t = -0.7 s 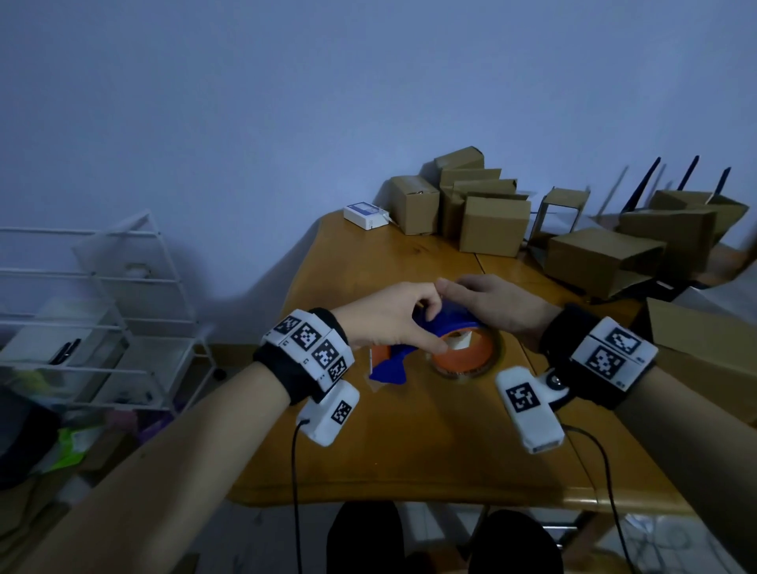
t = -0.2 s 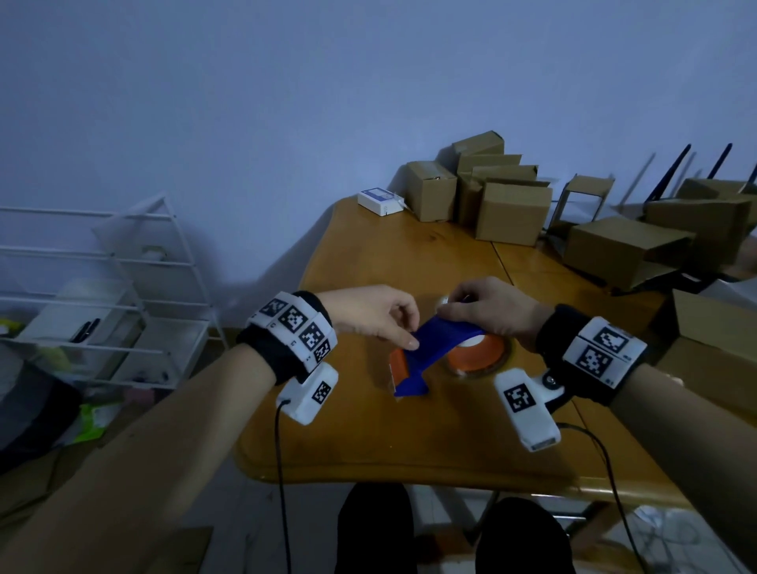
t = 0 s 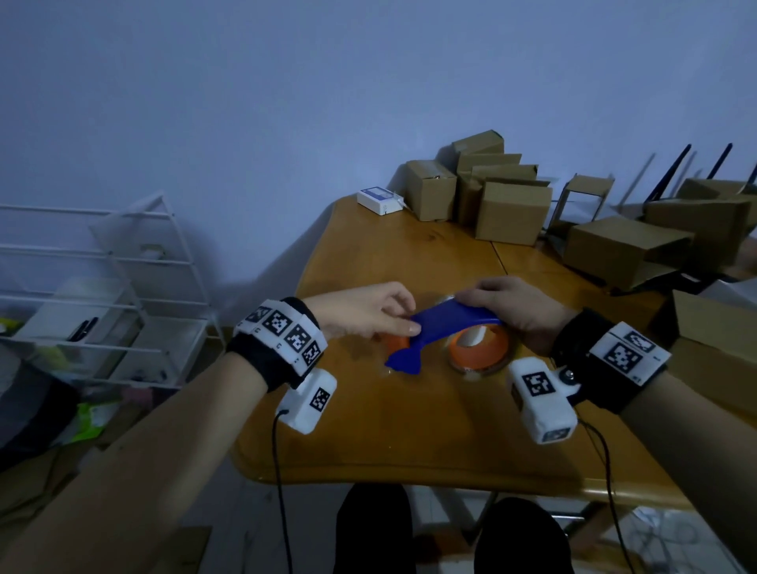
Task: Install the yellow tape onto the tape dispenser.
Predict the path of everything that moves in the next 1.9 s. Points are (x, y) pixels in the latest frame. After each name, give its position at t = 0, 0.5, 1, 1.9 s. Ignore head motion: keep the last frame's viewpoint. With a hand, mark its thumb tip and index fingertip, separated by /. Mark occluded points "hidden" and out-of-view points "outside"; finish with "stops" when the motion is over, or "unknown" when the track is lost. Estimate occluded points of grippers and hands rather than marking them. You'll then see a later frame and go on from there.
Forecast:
blue and orange tape dispenser with tape roll: (450, 328) (467, 311) (470, 312) (459, 348)
left hand: (421, 328)/(417, 315) (406, 312)/(413, 311) (406, 320)/(408, 308) (401, 362)/(401, 360)
right hand: (449, 294)/(456, 306) (480, 279)/(485, 290) (479, 279)/(487, 289) (453, 310)/(463, 316)

